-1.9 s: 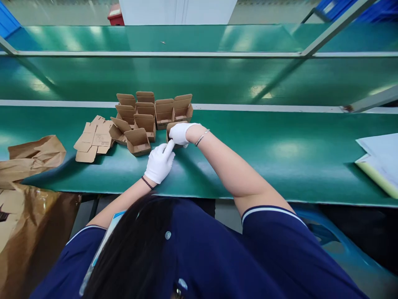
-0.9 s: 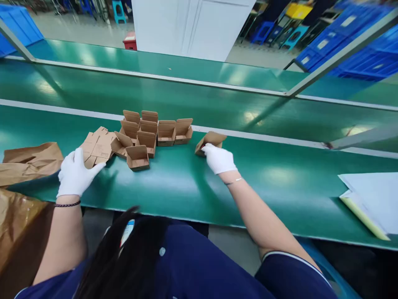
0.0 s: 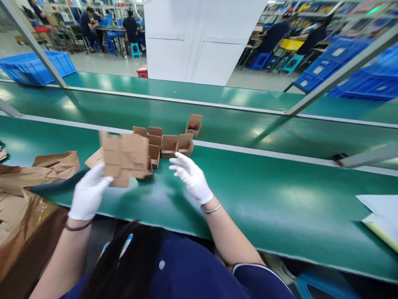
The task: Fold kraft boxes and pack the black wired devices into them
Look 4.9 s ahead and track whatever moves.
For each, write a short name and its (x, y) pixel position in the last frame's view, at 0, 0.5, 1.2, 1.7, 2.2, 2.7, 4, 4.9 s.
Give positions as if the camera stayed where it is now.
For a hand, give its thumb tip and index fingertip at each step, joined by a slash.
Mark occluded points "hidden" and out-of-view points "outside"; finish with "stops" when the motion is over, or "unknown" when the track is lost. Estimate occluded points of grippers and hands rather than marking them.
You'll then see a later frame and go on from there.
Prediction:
kraft box: (124, 158) (168, 183) (177, 189) (183, 180) (183, 173) (193, 175) (186, 172) (186, 172)
black wired device: hidden hidden (331, 158) (331, 158) (331, 158) (331, 158) (275, 180) (217, 229)
left hand: (113, 176)/(107, 163) (162, 172)/(155, 157) (169, 162)/(167, 167) (179, 170)/(181, 170) (190, 185)/(173, 159) (184, 185)/(180, 159) (260, 174)/(259, 170) (210, 215)/(212, 190)
right hand: (179, 165)/(175, 155) (169, 203)/(166, 187) (188, 174)/(178, 168) (190, 175)/(185, 170) (201, 176)/(201, 166) (189, 185)/(188, 183) (258, 173)/(254, 167) (218, 193)/(214, 188)

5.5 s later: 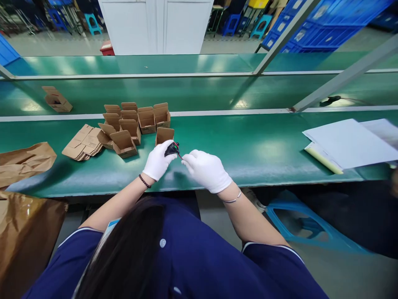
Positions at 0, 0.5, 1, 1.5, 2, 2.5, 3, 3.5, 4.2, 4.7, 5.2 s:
kraft box: (164, 136) (164, 136) (164, 136) (164, 135) (164, 131) (176, 123) (175, 86) (143, 68) stops
kraft box: hidden hidden hidden hidden hidden hidden hidden (90, 135) (156, 136) stops
black wired device: (172, 149) (186, 163) (163, 145) (152, 129) hidden hidden hidden (144, 73) stops
left hand: (176, 156)/(174, 142) (182, 166)/(182, 150) (174, 156)/(166, 142) (158, 148)/(160, 141) (159, 151)/(162, 144) (165, 156)/(170, 149) (75, 143)/(71, 139) (91, 124)/(81, 126) unknown
right hand: (183, 161)/(186, 162) (184, 152)/(180, 153) (170, 148)/(168, 145) (165, 137)/(168, 139) (163, 139)/(165, 141) (182, 137)/(181, 137) (181, 100)/(182, 99) (183, 114)/(185, 107) (167, 116)/(169, 119) (160, 127)/(160, 125) (165, 129)/(160, 132)

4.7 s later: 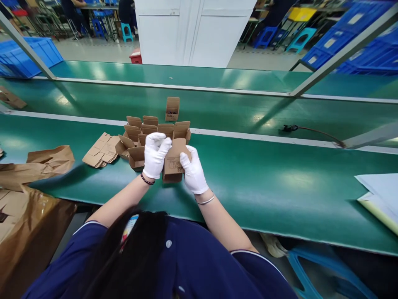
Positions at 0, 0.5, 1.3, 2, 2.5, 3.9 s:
kraft box: (175, 159) (176, 161) (187, 158) (175, 156) stops
black wired device: (289, 128) (289, 128) (289, 128) (250, 122) (213, 152) (196, 178)
left hand: (169, 142)/(165, 141) (168, 151)/(174, 156) (182, 169)/(173, 144) (184, 172)/(186, 152) (210, 160)/(209, 154) (190, 179)/(199, 167)
right hand: (181, 154)/(179, 149) (185, 156)/(178, 157) (182, 168)/(181, 167) (248, 122)/(249, 124) (205, 159)/(209, 153) (195, 170)/(194, 171)

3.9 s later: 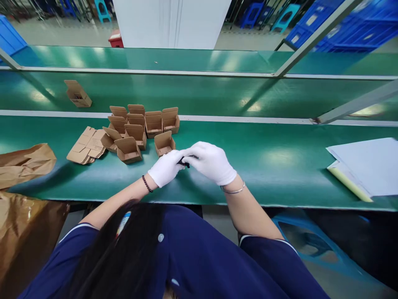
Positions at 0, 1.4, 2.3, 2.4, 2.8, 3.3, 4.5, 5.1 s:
kraft box: (164, 144) (162, 143) (189, 89) (188, 89) (137, 81) stops
kraft box: hidden hidden hidden (91, 138) (74, 124) (150, 148) (159, 146) (177, 144)
black wired device: (185, 162) hidden hidden hidden (137, 87) stops
left hand: (181, 165)/(189, 153) (165, 157)/(153, 135) (88, 126)/(73, 119) (97, 130)/(81, 126) (77, 112)/(67, 112) (135, 126)/(147, 133) (165, 152)/(159, 135) (173, 158)/(161, 132)
right hand: (185, 155)/(184, 157) (163, 151)/(163, 151) (181, 96)/(183, 95) (182, 93)/(184, 96) (186, 101)/(184, 96) (174, 125)/(171, 126) (180, 143)/(176, 136) (171, 159)/(169, 158)

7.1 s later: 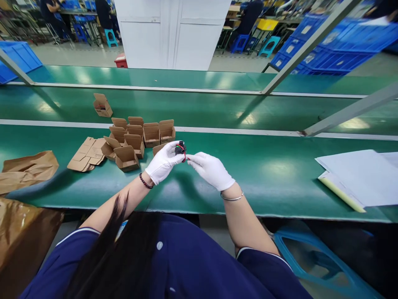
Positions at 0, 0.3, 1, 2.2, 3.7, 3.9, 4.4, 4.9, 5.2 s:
kraft box: (159, 150) (159, 150) (159, 150) (164, 153) (154, 104) stops
kraft box: hidden hidden hidden hidden (154, 152) (158, 159) (164, 141) (162, 149) (155, 146)
black wired device: (180, 149) (185, 162) (176, 158) hidden (154, 109) stops
left hand: (186, 155)/(183, 142) (188, 167)/(191, 154) (183, 165)/(179, 151) (166, 165)/(162, 152) (133, 133)/(144, 139) (136, 135)/(142, 145) (160, 138)/(161, 136) (164, 147)/(162, 146) (162, 157)/(136, 132)
right hand: (189, 161)/(185, 158) (191, 161)/(190, 161) (182, 159)/(179, 151) (163, 167)/(163, 166) (166, 131)/(162, 122) (164, 137)/(161, 125) (170, 139)/(164, 136) (172, 146)/(164, 143) (177, 144)/(164, 141)

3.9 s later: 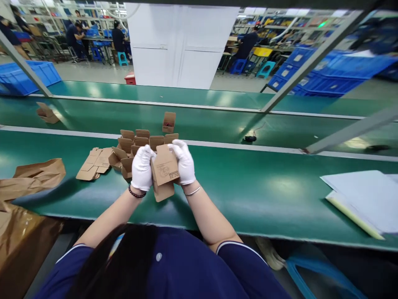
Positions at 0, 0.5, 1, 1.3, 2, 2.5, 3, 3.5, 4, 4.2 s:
kraft box: (164, 171) (170, 154) (169, 162) (162, 159) (164, 163) stops
black wired device: (249, 139) (249, 139) (249, 139) (249, 139) (213, 135) (200, 138) (182, 160) (181, 166) (187, 178) (182, 173)
left hand: (146, 147)/(150, 157) (167, 152)/(167, 149) (170, 160)/(168, 159) (168, 169)/(145, 145) (169, 181)/(152, 157) (191, 167)/(186, 155) (185, 160)/(182, 161) (183, 167)/(183, 158) (187, 186)/(191, 171) (183, 180)/(185, 163)
right hand: (170, 150)/(168, 139) (176, 153)/(170, 149) (178, 159)/(170, 156) (182, 158)/(169, 154) (214, 136)/(213, 132) (198, 141)/(203, 139) (202, 167)/(200, 165) (188, 171)/(185, 174) (186, 169)/(186, 170) (186, 168)/(181, 168)

